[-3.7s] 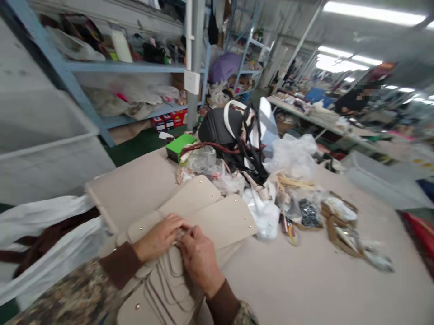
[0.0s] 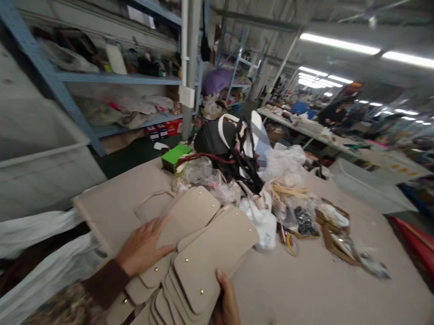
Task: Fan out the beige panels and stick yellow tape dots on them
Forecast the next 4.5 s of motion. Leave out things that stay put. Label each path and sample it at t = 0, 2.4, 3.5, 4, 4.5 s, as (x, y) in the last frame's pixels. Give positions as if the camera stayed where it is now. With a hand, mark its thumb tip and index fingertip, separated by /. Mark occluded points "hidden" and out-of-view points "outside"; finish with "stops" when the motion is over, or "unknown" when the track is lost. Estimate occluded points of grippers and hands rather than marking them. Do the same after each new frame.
stack of beige studded panels: (210, 262) outside outside outside outside
stack of beige studded panels: (173, 230) (216, 218) stops
left hand: (169, 246)/(166, 220) outside/(246, 317) outside/(321, 324) outside outside
right hand: (216, 273)/(210, 263) outside outside outside outside

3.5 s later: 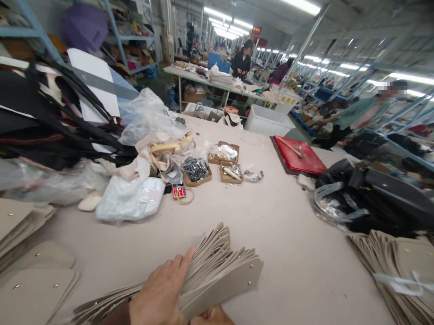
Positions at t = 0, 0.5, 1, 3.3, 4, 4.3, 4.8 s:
stack of beige studded panels: (186, 284) (191, 301) (187, 310) (162, 315) (164, 294) (194, 260) (231, 218)
left hand: (170, 318)/(190, 251) outside/(199, 272) outside/(201, 276) outside/(202, 275) unknown
right hand: outside/(182, 318) (300, 289)/(290, 290) (246, 251)/(229, 246) (256, 301)/(246, 279) (173, 296)/(172, 278) unknown

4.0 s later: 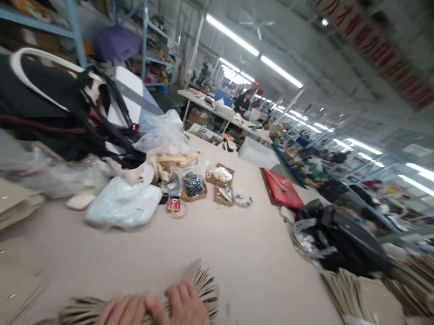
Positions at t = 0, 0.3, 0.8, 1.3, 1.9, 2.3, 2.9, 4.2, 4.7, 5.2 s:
stack of beige studded panels: (156, 305) (188, 275) (224, 242) (229, 222) (227, 218) (227, 219) (230, 224) (221, 203) stops
stack of beige studded panels: (15, 206) (15, 206) (15, 206) (15, 206) (15, 206) (15, 206) (15, 206) (15, 206) outside outside

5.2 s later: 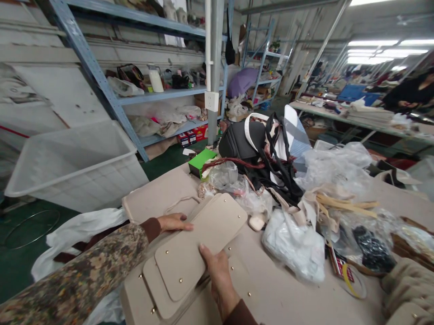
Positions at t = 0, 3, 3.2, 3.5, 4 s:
stack of beige studded panels: (197, 248) outside outside outside outside
left hand: (194, 226)/(189, 220) outside outside outside outside

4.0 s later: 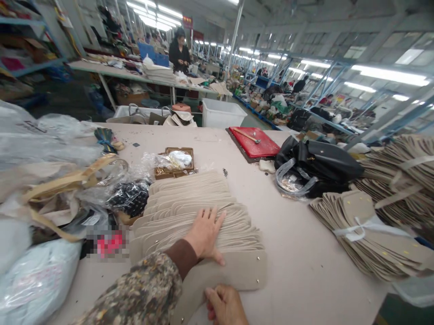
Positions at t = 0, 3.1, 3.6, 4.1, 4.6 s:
stack of beige studded panels: (207, 248) hidden (220, 268) (208, 244) (202, 244)
stack of beige studded panels: hidden hidden hidden (222, 314) (212, 314)

